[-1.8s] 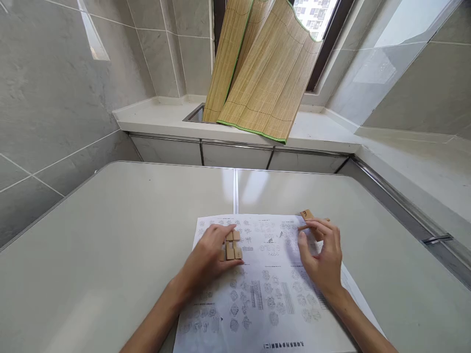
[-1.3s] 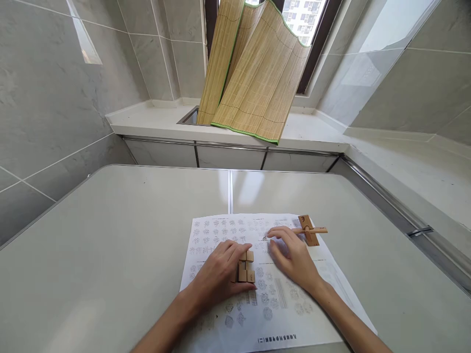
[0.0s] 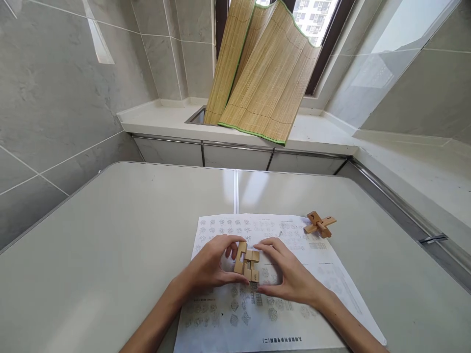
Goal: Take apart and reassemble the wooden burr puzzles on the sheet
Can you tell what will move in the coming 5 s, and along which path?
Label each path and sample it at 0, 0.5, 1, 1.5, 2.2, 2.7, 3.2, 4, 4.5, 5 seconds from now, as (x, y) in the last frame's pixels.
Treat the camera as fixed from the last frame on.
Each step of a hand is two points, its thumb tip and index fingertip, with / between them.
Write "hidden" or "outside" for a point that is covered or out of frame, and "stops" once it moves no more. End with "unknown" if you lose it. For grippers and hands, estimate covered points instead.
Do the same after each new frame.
light wooden block burr puzzle: (248, 263) (247, 256) (246, 256) (249, 257) (256, 262) (257, 267) (257, 268) (254, 258) (257, 256) (248, 252)
left hand: (250, 286)/(246, 245) (250, 270)/(248, 235) (249, 263)/(246, 231) (256, 269)/(251, 235) (262, 288)/(257, 249) (269, 294)/(253, 257) (273, 298)/(255, 260) (269, 281)/(256, 252) (261, 261)/(259, 249) (245, 240)/(249, 239)
right hand: (261, 287)/(253, 249) (265, 269)/(261, 240) (264, 272)/(266, 248) (272, 247)/(269, 250) (265, 259)/(269, 265) (264, 258)/(268, 269) (264, 254)/(269, 267) (263, 257)/(258, 252) (265, 255)/(262, 249) (256, 273)/(254, 248)

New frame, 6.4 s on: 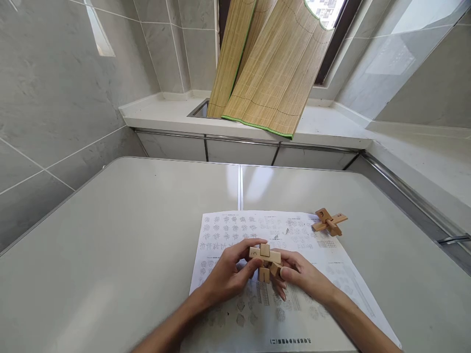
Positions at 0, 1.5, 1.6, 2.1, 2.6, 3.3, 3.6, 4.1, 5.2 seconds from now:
light wooden block burr puzzle: (265, 262) (269, 265) (269, 265) (268, 244) (304, 217) (301, 210) stops
left hand: (264, 259)/(267, 246) (277, 296)/(273, 248) (276, 294)/(273, 246) (269, 270)/(259, 230) (253, 242)/(251, 235) (210, 212)/(210, 212) (212, 214)/(212, 215) (214, 215)/(213, 216) (222, 200)/(221, 203)
right hand: (277, 270)/(260, 267) (276, 250)/(285, 283) (276, 249)/(280, 283) (279, 239)/(278, 267) (308, 216)/(303, 226) (280, 236)/(281, 245) (278, 239)/(278, 247) (277, 241)/(276, 248) (271, 235)/(271, 246)

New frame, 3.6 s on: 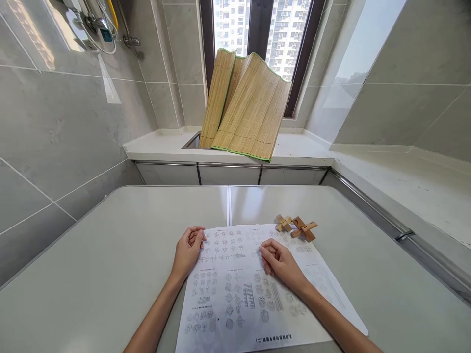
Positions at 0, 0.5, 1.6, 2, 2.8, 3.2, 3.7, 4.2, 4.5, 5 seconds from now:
brown flat slotted wooden burr puzzle: (303, 229) (303, 229) (303, 229) (303, 229) (302, 224) (308, 220) (257, 262) (243, 256) (245, 260) (246, 260)
left hand: (205, 230)/(205, 232) (206, 231)/(207, 233) (214, 218)/(214, 222) (213, 217)/(213, 221) (213, 216)/(214, 220) (212, 216)/(212, 219) (250, 290)/(249, 234) (254, 280)/(244, 237) stops
right hand: (259, 246)/(262, 255) (258, 248)/(260, 257) (255, 245)/(257, 256) (255, 243)/(257, 255) (306, 218)/(305, 237) (299, 221)/(304, 240) (260, 273)/(266, 289) (256, 258)/(269, 286) (261, 253)/(261, 257) (258, 257)/(253, 249)

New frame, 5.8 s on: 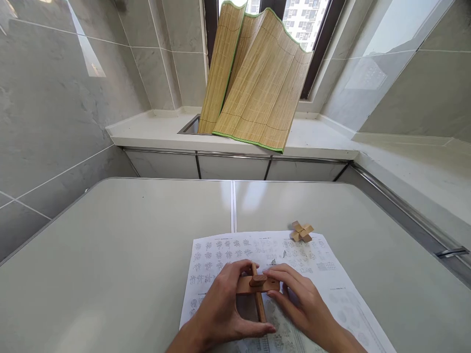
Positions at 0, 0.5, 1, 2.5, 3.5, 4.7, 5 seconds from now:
brown flat slotted wooden burr puzzle: (258, 285) (258, 286) (262, 291) (246, 272) (265, 294) (266, 290) (273, 298)
left hand: (274, 337)/(258, 269) (273, 336)/(258, 271) (273, 342)/(260, 273) (223, 270)/(255, 260) (280, 340)/(272, 283) outside/(263, 269) (265, 309)/(273, 285)
right hand: (272, 289)/(263, 276) (273, 289)/(265, 276) (276, 295)/(271, 281) (268, 284)/(264, 271) (268, 314)/(261, 286) (274, 291)/(263, 279) (275, 300)/(266, 288)

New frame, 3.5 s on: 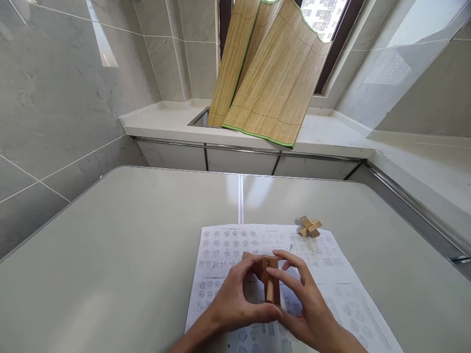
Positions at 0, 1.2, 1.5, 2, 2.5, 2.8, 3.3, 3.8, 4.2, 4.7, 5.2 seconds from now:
brown flat slotted wooden burr puzzle: (271, 278) (272, 275) (279, 282) (280, 283) (283, 272) (269, 266) (270, 270) (268, 271) (270, 275) (264, 278) (238, 247)
left hand: (285, 319)/(277, 270) (290, 332)/(269, 256) (271, 291)/(278, 272) (275, 280)/(278, 287) (261, 270)/(265, 268) (264, 272)/(267, 272) (267, 284)/(261, 286) (259, 281)/(266, 258) (260, 276)/(270, 253) (268, 302)/(271, 255) (245, 260)/(239, 235)
right hand: (272, 299)/(267, 272) (279, 278)/(268, 266) (280, 286)/(272, 273) (279, 291)/(273, 279) (293, 282)/(281, 274) (293, 255)/(289, 261) (290, 254)/(280, 252) (282, 257)/(271, 253) (275, 265)/(265, 253) (274, 268)/(264, 256) (282, 259)/(277, 244)

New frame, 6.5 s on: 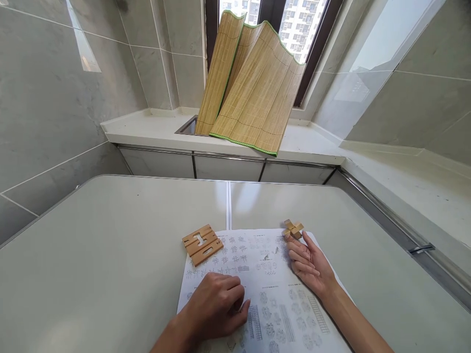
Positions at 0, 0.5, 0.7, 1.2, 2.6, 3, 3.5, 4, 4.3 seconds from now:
light wooden block burr puzzle: (293, 230) (288, 232) (272, 254) (252, 281) (259, 296) (259, 296) (257, 284) (250, 275) (250, 278)
left hand: (242, 300)/(234, 311) (243, 290)/(235, 305) (247, 279)/(242, 280) (265, 305)/(256, 261) (278, 342)/(263, 270) (276, 335)/(264, 271) (268, 318)/(252, 258) (243, 278)/(235, 246) (244, 297)/(245, 262)
right hand: (300, 232)/(294, 238) (287, 240)/(289, 259) (273, 265)/(282, 290) (256, 300)/(264, 310) (268, 281)/(271, 318) (265, 287)/(276, 319) (273, 278)/(286, 309) (277, 255)/(276, 281) (272, 263)/(272, 266)

